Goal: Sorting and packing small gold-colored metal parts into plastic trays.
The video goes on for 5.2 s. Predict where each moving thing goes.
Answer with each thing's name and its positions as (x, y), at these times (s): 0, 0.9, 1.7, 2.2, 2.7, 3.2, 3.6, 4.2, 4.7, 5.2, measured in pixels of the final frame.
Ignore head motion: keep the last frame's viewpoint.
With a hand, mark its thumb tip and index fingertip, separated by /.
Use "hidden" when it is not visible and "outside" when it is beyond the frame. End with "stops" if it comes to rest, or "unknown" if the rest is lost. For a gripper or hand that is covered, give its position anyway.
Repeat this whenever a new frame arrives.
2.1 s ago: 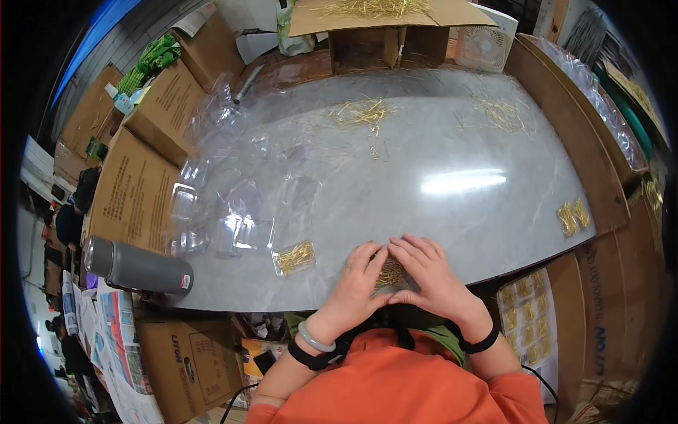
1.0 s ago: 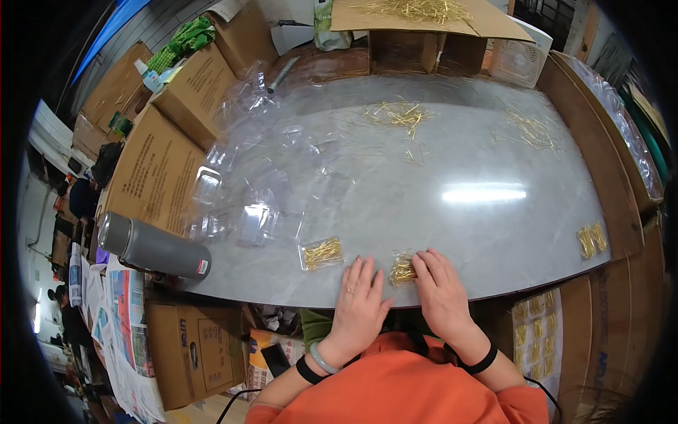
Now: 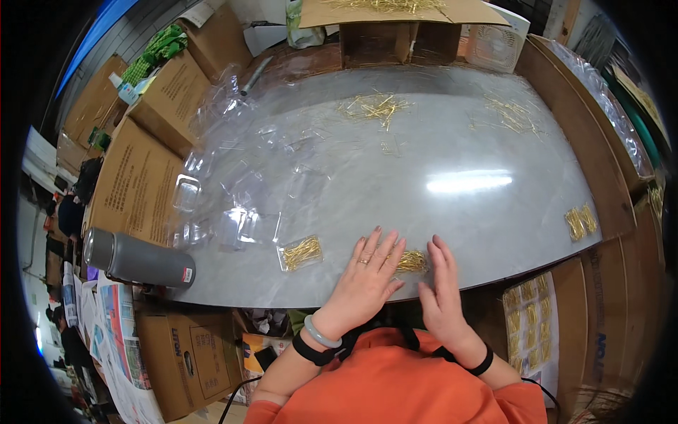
small bunch of gold metal pins: (411, 261) (388, 265) (387, 269) (369, 322) hidden hidden hidden hidden hidden hidden
clear plastic tray with gold pins: (301, 252) (301, 252) (348, 335) (364, 325) (375, 282) (386, 261) (401, 254) stops
left hand: (396, 280)/(401, 241) (304, 274)/(298, 261) (328, 338)/(323, 342) (355, 328)/(351, 330) (363, 286)/(362, 291) (392, 272)/(379, 233) (391, 271)/(388, 237) (391, 274)/(394, 242) stops
right hand: (425, 284)/(430, 243) (411, 274)/(403, 254) (410, 277)/(402, 256) (391, 331)/(377, 312) (395, 282)/(386, 268) (399, 256)/(392, 242) (434, 257)/(431, 234) (418, 245)/(423, 216) (426, 234)/(425, 217) (422, 247)/(419, 227)

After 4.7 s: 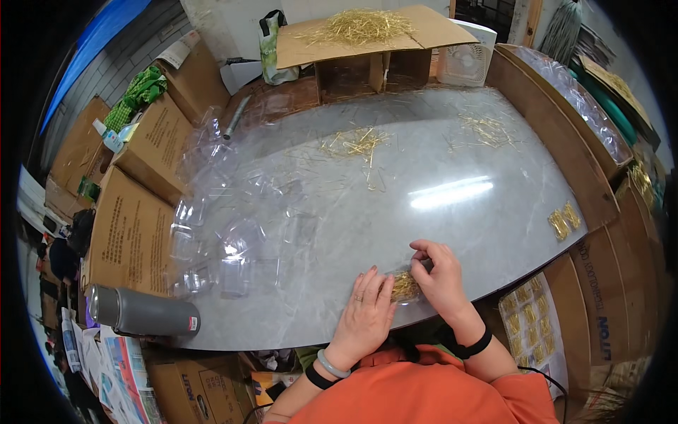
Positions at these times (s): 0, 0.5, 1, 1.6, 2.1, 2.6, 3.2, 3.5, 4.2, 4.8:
clear plastic tray with gold pins: (402, 285) (399, 286) (387, 289) (387, 291) (385, 293) (404, 284) (428, 274) (520, 247) (545, 234) (545, 234)
left hand: (392, 305)/(391, 277) (392, 304)/(389, 276) (388, 312)/(372, 268) (392, 314)/(372, 264) (393, 313)/(362, 261) (397, 309)/(392, 273) (391, 307)/(377, 268) (389, 308)/(374, 271) (393, 316)/(377, 277) (388, 332)/(387, 300)
right hand: (417, 262)/(415, 246) (416, 275)/(411, 257) (388, 300)/(393, 266) (388, 306)/(393, 266) (383, 285)/(384, 264) (418, 269)/(418, 243) (453, 265)/(457, 250) (539, 255)/(543, 247) (527, 146)/(535, 134) (456, 125)/(470, 113)

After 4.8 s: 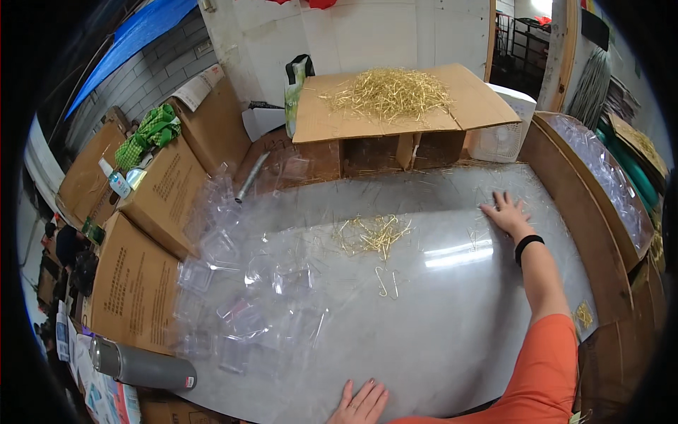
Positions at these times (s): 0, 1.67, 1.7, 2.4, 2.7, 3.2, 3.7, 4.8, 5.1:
loose bunch of gold metal pins: (511, 212) (388, 360) (388, 361) (391, 376) (387, 388) (395, 386) (389, 379) (396, 381) (380, 387)
left hand: (379, 418)/(383, 392) (379, 408)/(356, 368) (380, 408)/(357, 368) (385, 402)/(380, 372) (385, 403)/(379, 374) (378, 398)/(386, 380) (389, 404)/(374, 371) (384, 406)/(382, 376) (385, 406)/(368, 371)
right hand: (482, 209)/(497, 194) (408, 398)/(399, 389) (408, 399)/(399, 390) (396, 400)/(400, 382) (394, 409)/(393, 384) (389, 394)/(402, 362) (398, 384)/(416, 353) (392, 395)/(413, 359) (387, 405)/(390, 373)

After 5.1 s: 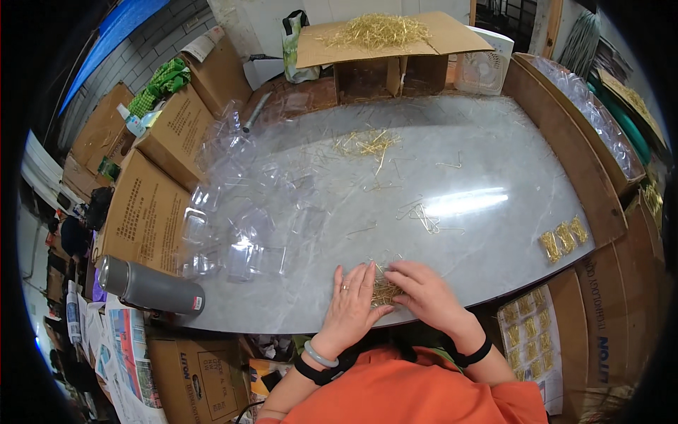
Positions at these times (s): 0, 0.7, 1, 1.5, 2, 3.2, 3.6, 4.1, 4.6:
loose bunch of gold metal pins: (385, 289) (391, 289) (388, 286) (388, 292) (380, 293) (388, 285) (393, 281) (389, 284) (398, 284)
left hand: (391, 309)/(372, 264) (388, 308)/(384, 268) (390, 307)/(374, 266) (394, 309)/(385, 274) (382, 310)/(374, 261) (379, 302)/(365, 263) (384, 300)/(379, 269) (389, 300)/(377, 263) (397, 306)/(387, 265)
right hand: (393, 306)/(393, 267) (403, 300)/(401, 268) (416, 298)/(409, 272) (403, 304)/(396, 270) (394, 306)/(392, 275) (397, 303)/(393, 271) (408, 297)/(400, 269) (396, 295)/(392, 266) (419, 293)/(421, 254)

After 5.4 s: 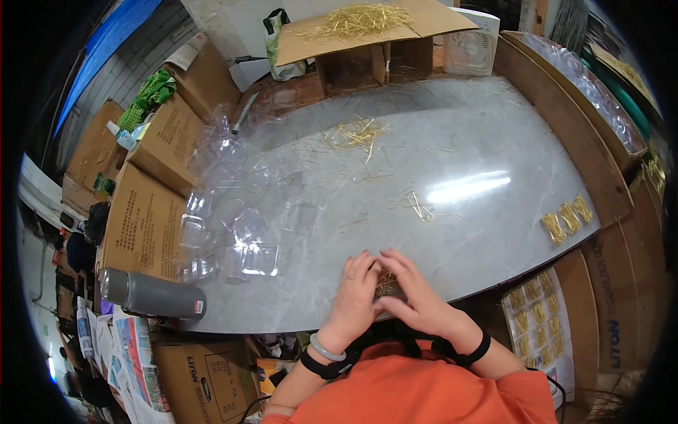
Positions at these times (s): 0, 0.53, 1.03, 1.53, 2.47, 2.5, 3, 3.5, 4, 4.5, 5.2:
loose bunch of gold metal pins: (386, 281) (389, 281) (384, 281) (376, 283) (371, 281) (371, 281) (376, 276) (388, 284) (382, 286) (372, 287) (372, 283)
left hand: (388, 297)/(381, 262) (391, 295)/(381, 263) (389, 298)/(374, 255) (377, 298)/(366, 251) (371, 296)/(356, 267) (372, 295)/(355, 267) (378, 297)/(367, 260) (387, 304)/(373, 261) (387, 304)/(370, 252) (354, 303)/(341, 277) (372, 294)/(365, 258)
right hand: (382, 302)/(383, 259) (391, 292)/(387, 261) (388, 299)/(384, 251) (389, 292)/(376, 264) (390, 302)/(380, 275) (389, 300)/(380, 274) (387, 288)/(377, 258) (398, 293)/(390, 253) (389, 305)/(377, 262) (383, 307)/(373, 273) (387, 292)/(372, 267)

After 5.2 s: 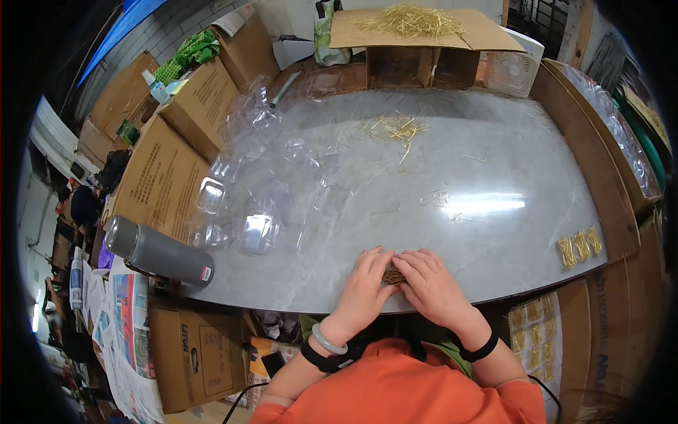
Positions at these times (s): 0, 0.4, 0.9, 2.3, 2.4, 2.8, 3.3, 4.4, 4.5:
loose bunch of gold metal pins: (393, 275) (397, 271) (413, 276) (401, 273) (395, 275) (392, 276) (397, 274) (413, 267) (413, 265)
empty clear plastic tray: (333, 200) (333, 200) (333, 200) (333, 200) (333, 200) (333, 200) (333, 200) (346, 293) (362, 318)
left hand: (390, 287)/(390, 249) (396, 292)/(391, 245) (405, 293)/(406, 257) (390, 290)/(394, 252) (390, 290)/(391, 250) (391, 286)/(380, 245) (392, 304)/(381, 273) (342, 289)/(349, 296) (349, 311)/(360, 315)
right hand: (405, 287)/(397, 258) (408, 285)/(400, 254) (411, 300)/(424, 252) (403, 283)/(408, 249) (398, 288)/(398, 257) (406, 289)/(400, 264) (416, 290)/(409, 264) (432, 276)/(426, 257) (434, 276)/(427, 255)

